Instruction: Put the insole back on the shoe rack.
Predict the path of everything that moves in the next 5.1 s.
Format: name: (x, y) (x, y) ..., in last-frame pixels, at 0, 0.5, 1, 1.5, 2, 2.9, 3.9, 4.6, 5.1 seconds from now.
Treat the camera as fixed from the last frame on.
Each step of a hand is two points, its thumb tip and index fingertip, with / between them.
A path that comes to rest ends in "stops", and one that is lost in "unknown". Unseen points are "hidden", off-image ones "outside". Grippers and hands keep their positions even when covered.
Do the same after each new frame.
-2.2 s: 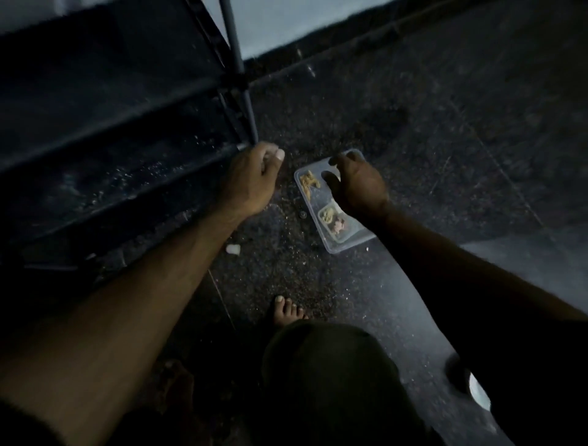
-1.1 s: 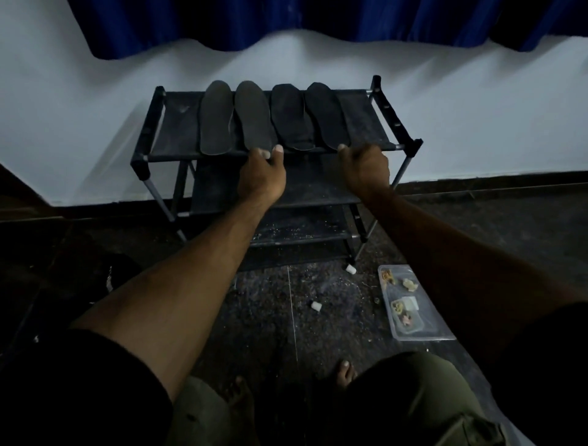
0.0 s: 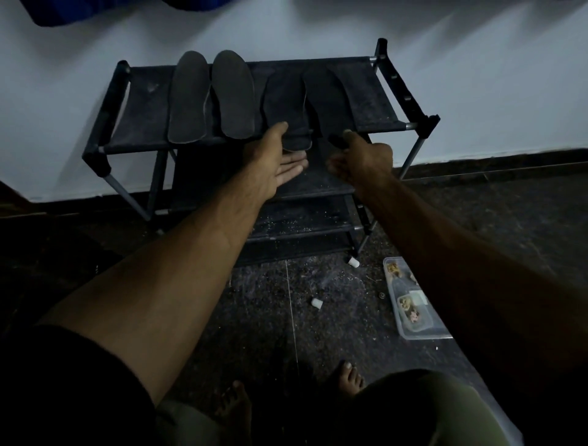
black insole: (286, 109) (292, 133) (299, 176) (296, 196) (292, 220) (285, 184) (285, 170) (288, 171) (246, 180)
black insole: (329, 105) (339, 125) (353, 186) (352, 208) (338, 224) (319, 187) (312, 173) (308, 172) (252, 190)
left hand: (289, 127)/(294, 140) (296, 183)/(291, 168) (304, 235)/(276, 196) (299, 257)/(287, 223) (294, 261)/(285, 230) (286, 215)/(277, 190) (274, 193)/(267, 176) (282, 195)/(270, 179) (269, 181)/(256, 175)
right hand: (344, 136)/(340, 149) (349, 176)/(349, 164) (365, 242)/(365, 231) (368, 264)/(370, 254) (351, 262)/(351, 251) (330, 218)/(328, 214) (329, 191)/(326, 203) (334, 190)/(327, 204) (331, 185)/(324, 202)

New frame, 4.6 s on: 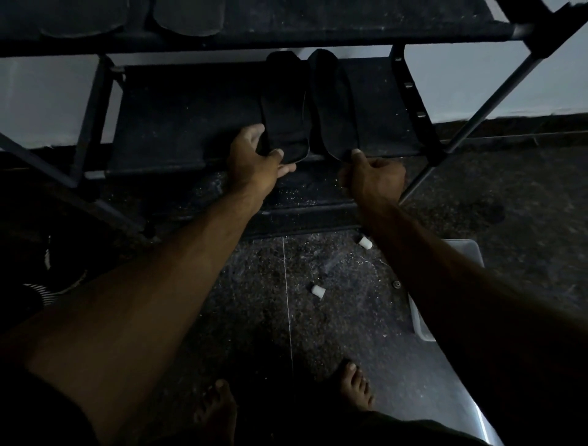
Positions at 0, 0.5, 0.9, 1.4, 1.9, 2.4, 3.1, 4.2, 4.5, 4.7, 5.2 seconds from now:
grey insole: (87, 15) (87, 15) (87, 15) (87, 15) outside outside (50, 217) (153, 116) (157, 119) (155, 124) (163, 116)
grey insole: (189, 14) (189, 14) (189, 14) (189, 14) outside outside (175, 205) (217, 115) (221, 119) (219, 122) (224, 116)
black insole: (286, 107) (244, 115) stops
black insole: (333, 105) (208, 123) stops
left hand: (278, 155)/(261, 129) (258, 131)/(239, 121) (145, 47)/(155, 61) outside/(81, 68) (54, 41)/(104, 78) (69, 94)/(83, 78) (70, 364)/(77, 317) (157, 174)/(157, 156) (159, 160)/(170, 160) (150, 168)/(161, 169) (160, 172)/(167, 172)
right hand: (358, 150)/(345, 171) (356, 142)/(344, 170) (318, 35)/(307, 86) outside/(211, 67) (202, 40)/(195, 68) (200, 81)/(194, 79) (209, 369)/(204, 369) (228, 167)/(229, 164) (229, 166)/(231, 170) (234, 171)/(228, 180) (236, 167)/(234, 177)

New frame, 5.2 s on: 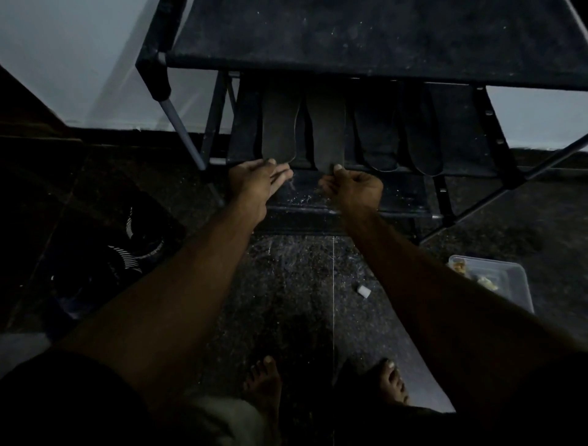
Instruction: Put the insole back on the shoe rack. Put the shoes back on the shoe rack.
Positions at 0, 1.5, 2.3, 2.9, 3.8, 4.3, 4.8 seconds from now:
black sneaker with white stripes: (119, 263) (119, 263) (119, 263) (119, 263) (123, 269) (151, 265) (179, 261)
black sneaker with white stripes: (144, 230) (144, 230) (144, 230) (144, 230) (143, 230) (161, 224) (180, 218)
left hand: (274, 166)/(274, 166) (241, 175)/(246, 179) outside (33, 314)/(24, 316) (143, 301)/(138, 291) unknown
right hand: (335, 169)/(329, 177) (339, 174)/(330, 192) (22, 196)/(31, 233) (103, 248)/(99, 270) (154, 259)/(149, 245) unknown

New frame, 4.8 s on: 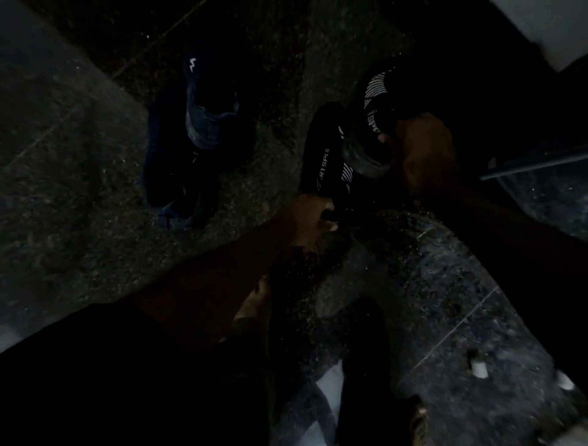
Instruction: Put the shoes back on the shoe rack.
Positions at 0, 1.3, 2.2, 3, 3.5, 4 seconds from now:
black sneaker with white stripes: (328, 164) (327, 161) (382, 89) hidden hidden hidden
black sneaker with white stripes: (381, 115) (267, 168) (279, 81) hidden hidden hidden
left hand: (331, 223)/(327, 207) (272, 241)/(277, 211) (279, 161)/(271, 142) unknown
right hand: (386, 133)/(402, 137) (314, 236)/(326, 214) (378, 179)/(371, 172) unknown

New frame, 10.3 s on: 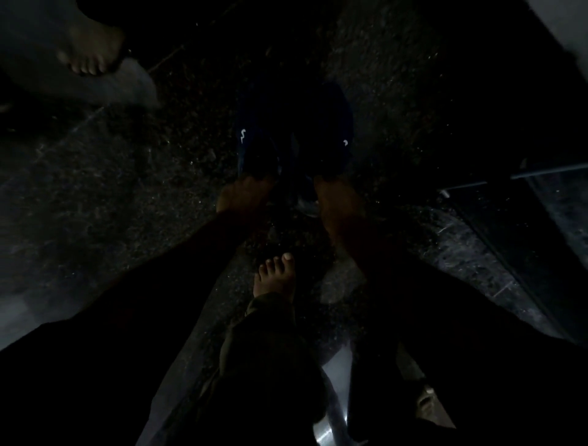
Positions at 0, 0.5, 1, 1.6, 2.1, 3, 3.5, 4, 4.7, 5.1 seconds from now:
blue sneaker: (376, 92) outside hidden hidden hidden hidden hidden hidden hidden hidden

